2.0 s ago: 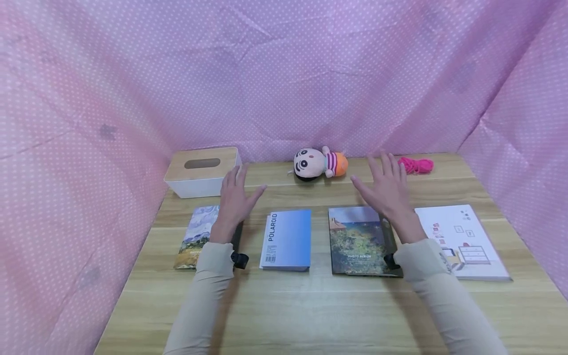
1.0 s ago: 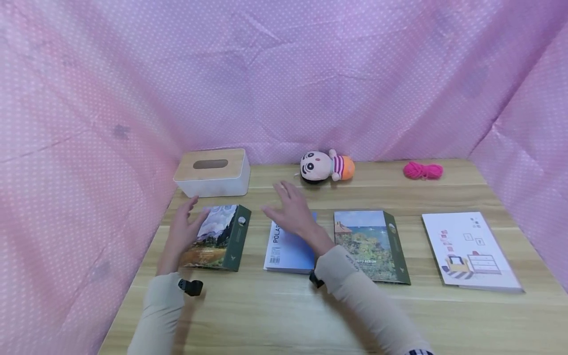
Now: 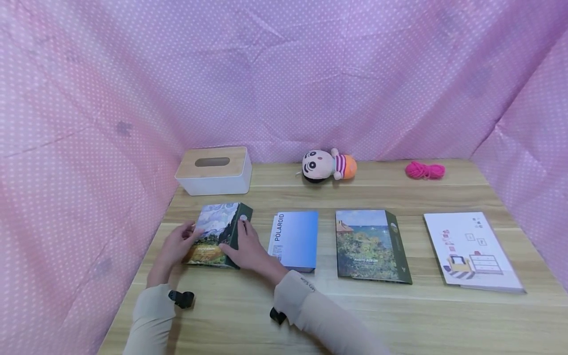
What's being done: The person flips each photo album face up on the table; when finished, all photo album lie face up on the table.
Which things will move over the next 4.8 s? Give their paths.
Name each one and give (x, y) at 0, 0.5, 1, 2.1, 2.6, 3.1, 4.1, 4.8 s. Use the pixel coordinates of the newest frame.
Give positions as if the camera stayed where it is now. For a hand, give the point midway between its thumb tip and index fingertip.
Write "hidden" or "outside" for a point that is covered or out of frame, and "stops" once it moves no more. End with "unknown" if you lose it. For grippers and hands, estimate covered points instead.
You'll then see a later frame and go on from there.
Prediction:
wheat field painting photo album: (218, 235) (220, 233) (222, 231) (225, 226) (215, 225) (208, 225) (198, 231) (199, 234)
left hand: (194, 226) (200, 228) (204, 228) (213, 217) (202, 212) (191, 212) (174, 223) (175, 230)
right hand: (227, 232) (230, 233) (228, 228) (230, 214) (219, 214) (213, 220) (202, 245) (205, 248)

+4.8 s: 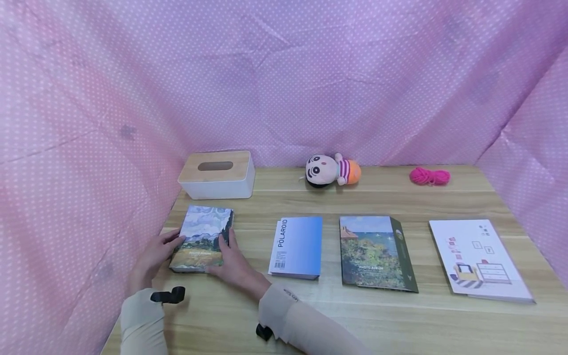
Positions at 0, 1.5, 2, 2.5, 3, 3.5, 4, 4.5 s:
blue Polaroid photo album: (296, 247) (296, 247) (296, 247) (296, 247) (297, 247) (299, 246) (309, 239) (303, 237)
left hand: (177, 234) (166, 223) (200, 213) (252, 226) (277, 239) (281, 240) (297, 237) (292, 223)
right hand: (208, 253) (215, 238) (255, 218) (304, 216) (315, 231) (319, 228) (320, 221) (311, 222)

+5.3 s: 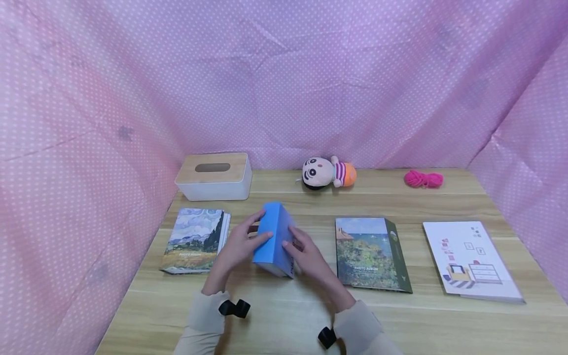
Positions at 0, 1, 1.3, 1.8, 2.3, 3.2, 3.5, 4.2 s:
blue Polaroid photo album: (274, 240) (265, 244) stops
left hand: (266, 222) (247, 231) (244, 230) (244, 230) (245, 224) (323, 241) (337, 248) (346, 250)
right hand: (285, 235) (273, 243) (270, 241) (268, 241) (284, 237) (354, 237) (381, 241) (390, 246)

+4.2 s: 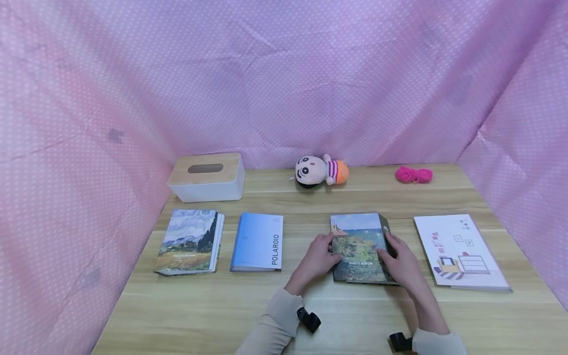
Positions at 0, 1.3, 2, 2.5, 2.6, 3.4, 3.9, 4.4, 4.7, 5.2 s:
green coastal painting photo album: (363, 248) (360, 239) (349, 235) (334, 234) (330, 235) (321, 238) (335, 239) (335, 240) (332, 239) (330, 239)
left hand: (339, 246) (344, 237) (338, 218) (325, 217) (324, 217) (310, 224) (314, 228) (313, 229) (310, 229) (307, 229)
right hand: (382, 241) (376, 226) (357, 221) (345, 223) (340, 226) (333, 237) (343, 236) (343, 237) (339, 238) (338, 240)

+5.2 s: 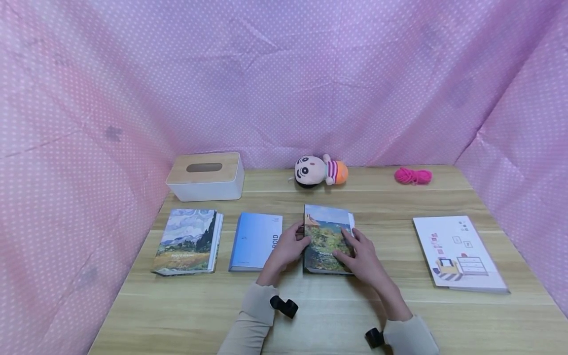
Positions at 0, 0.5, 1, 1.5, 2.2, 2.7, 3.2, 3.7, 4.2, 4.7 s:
left hand: (307, 230) (305, 229) (302, 225) (326, 217) (399, 239) (422, 248) (429, 254) (431, 257) (432, 257) (434, 246)
right hand: (337, 241) (338, 241) (341, 239) (381, 232) (471, 245) (485, 250) (486, 245) (486, 245) (486, 240) (485, 233)

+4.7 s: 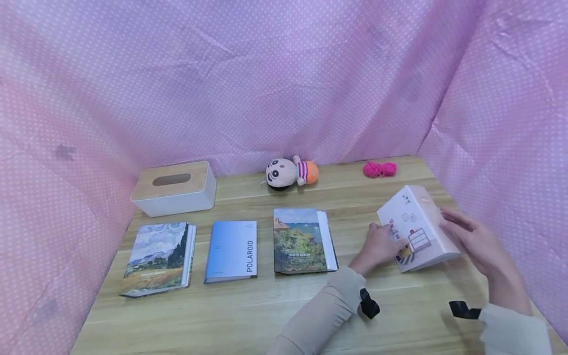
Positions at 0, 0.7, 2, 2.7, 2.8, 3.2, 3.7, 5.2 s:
white illustrated photo album: (418, 229) (405, 226) (379, 232) (385, 231) (384, 231) (384, 230) (380, 231) (376, 232)
left hand: (401, 234) (393, 212) (371, 215) (365, 217) (365, 218) (365, 218) (358, 219) (351, 221)
right hand: (443, 217) (418, 214) (390, 226) (388, 222) (388, 222) (388, 222) (383, 223) (377, 225)

